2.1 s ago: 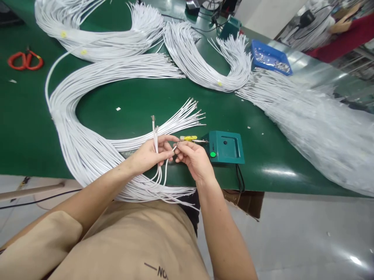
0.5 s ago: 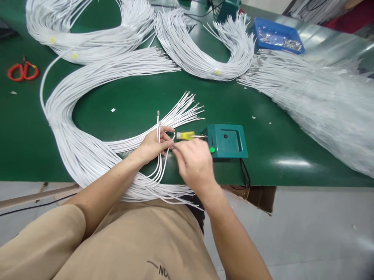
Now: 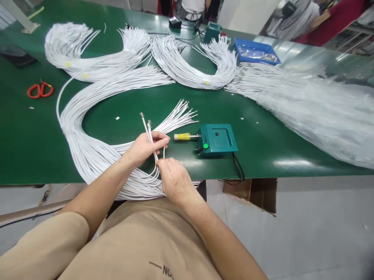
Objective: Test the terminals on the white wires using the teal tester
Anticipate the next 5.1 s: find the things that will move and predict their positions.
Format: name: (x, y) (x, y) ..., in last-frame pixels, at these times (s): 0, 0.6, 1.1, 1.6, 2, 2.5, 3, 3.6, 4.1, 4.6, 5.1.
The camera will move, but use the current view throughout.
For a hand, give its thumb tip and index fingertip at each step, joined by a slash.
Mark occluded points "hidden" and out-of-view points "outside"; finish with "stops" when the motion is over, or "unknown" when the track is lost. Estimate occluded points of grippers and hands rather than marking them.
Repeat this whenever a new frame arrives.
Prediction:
small bunch of white wires with terminals: (153, 145) (162, 154) (150, 152) (149, 153) (148, 153) (148, 153) (146, 153) (147, 150) (155, 143) stops
left hand: (172, 141)/(169, 141) (177, 157)/(175, 159) (171, 149)/(171, 138) (171, 152)/(168, 138) (168, 147)/(167, 149) (168, 147)/(167, 152) (166, 147)/(166, 138) (166, 147)/(170, 135) (173, 140)/(173, 131) (176, 140)/(175, 132) (174, 140)/(172, 130)
right hand: (164, 170)/(158, 172) (168, 145)/(168, 145) (180, 129)/(180, 133) (169, 136)/(170, 140) (170, 138)/(166, 141) (171, 133)/(165, 138) (168, 140)/(166, 142) (169, 137)/(167, 141) (188, 135)/(186, 133) (192, 135)/(189, 137) (167, 151)/(165, 153)

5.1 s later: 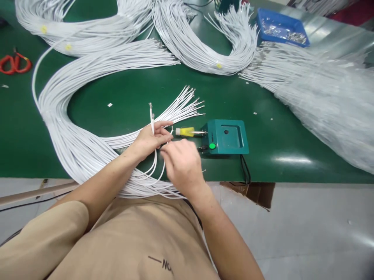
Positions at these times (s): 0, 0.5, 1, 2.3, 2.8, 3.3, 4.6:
small bunch of white wires with terminals: (154, 138) (154, 146) (165, 158) (148, 154) (147, 156) (146, 154) (155, 141)
left hand: (175, 137)/(173, 124) (170, 139)/(173, 137) (174, 159)/(177, 157) (168, 151)/(156, 147) (167, 151)/(153, 151) (166, 149)/(151, 148) (176, 139)/(178, 127)
right hand: (166, 151)/(164, 153) (161, 178)/(160, 178) (167, 143)/(167, 146) (169, 140)/(167, 143) (170, 132)/(164, 138) (169, 143)/(167, 141) (191, 132)/(190, 128)

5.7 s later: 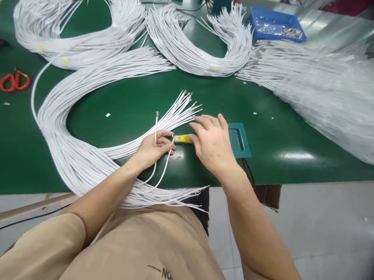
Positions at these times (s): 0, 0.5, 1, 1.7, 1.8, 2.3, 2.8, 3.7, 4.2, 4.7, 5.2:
small bunch of white wires with terminals: (156, 147) (149, 150) (162, 172) (162, 173) (162, 172) (158, 176) (156, 176) (163, 163) (169, 155) (170, 156) (164, 161)
left hand: (176, 145)/(173, 135) (169, 147)/(169, 140) unknown
right hand: (192, 134)/(188, 129) (157, 181)/(155, 185) (162, 157)/(166, 155) (169, 149)/(173, 147) (166, 151)/(169, 151) (171, 144)/(165, 149) (166, 143)/(164, 152) (178, 144)/(177, 141) (193, 140)/(190, 139) (192, 137)/(189, 133) (154, 187)/(153, 192)

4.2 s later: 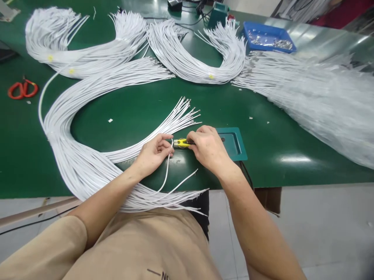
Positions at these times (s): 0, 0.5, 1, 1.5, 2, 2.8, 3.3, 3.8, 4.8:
small bunch of white wires with terminals: (169, 158) (170, 159) (164, 164) hidden hidden hidden hidden hidden hidden
large bunch of white wires with terminals: (167, 127) (167, 127) (167, 127) (167, 127) (147, 143) (92, 111) (166, 172) (162, 156) (164, 149)
left hand: (174, 149)/(173, 139) (175, 150)/(173, 140) (169, 153)/(168, 140) (152, 159)/(149, 135) (142, 162)/(138, 157) (103, 138)/(111, 127) (182, 197)/(186, 186) (167, 162)/(178, 161) (170, 151)/(166, 144)
right hand: (192, 143)/(189, 143) (191, 141)/(188, 137) (154, 190)/(153, 195) (157, 207)/(155, 210) (153, 215)/(152, 210) (134, 236)/(141, 224) (183, 203)/(179, 202) (163, 170)/(161, 167) (171, 147)/(171, 146)

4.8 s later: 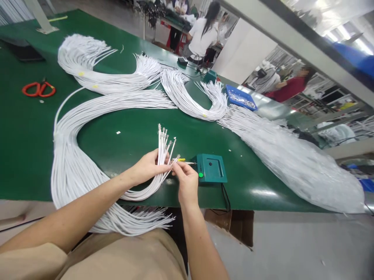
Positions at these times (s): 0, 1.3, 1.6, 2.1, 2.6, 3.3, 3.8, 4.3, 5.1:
left hand: (173, 166)/(169, 161) (175, 170)/(168, 169) (175, 170)/(165, 169) (174, 169)/(167, 169) (172, 169)/(172, 157) (174, 166)/(172, 156) (174, 165)/(171, 158) (172, 166)/(170, 159) (174, 171)/(172, 155)
right hand: (174, 163)/(173, 163) (178, 163)/(173, 164) (182, 158)/(174, 161) (180, 159)/(173, 161) (177, 163)/(173, 167) (185, 164)/(183, 163) (186, 162)/(185, 164) (176, 168)/(174, 169) (184, 165)/(178, 163)

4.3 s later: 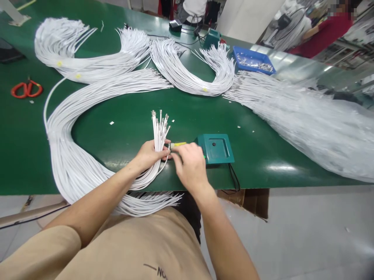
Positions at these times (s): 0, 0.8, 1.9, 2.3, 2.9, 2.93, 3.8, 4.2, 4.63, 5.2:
large bunch of white wires with terminals: (158, 149) (153, 155) (156, 149) (158, 148) (158, 148) (157, 148) (154, 154) (154, 157) (151, 153) (151, 155)
left hand: (171, 151)/(170, 144) (170, 157)/(168, 139) (171, 151)/(170, 141) (172, 149)/(169, 141) (170, 151)/(169, 142) (169, 151)/(168, 142) (169, 159)/(166, 148) (167, 160)/(167, 157) (167, 155)/(162, 151) (167, 158)/(163, 157)
right hand: (174, 153)/(173, 153) (181, 148)/(174, 147) (177, 145)/(177, 145) (186, 146)/(183, 148) (175, 150)/(173, 149) (171, 154)/(169, 153) (172, 168)/(170, 174) (167, 149)/(166, 149) (167, 150)/(168, 153) (174, 139)/(174, 142)

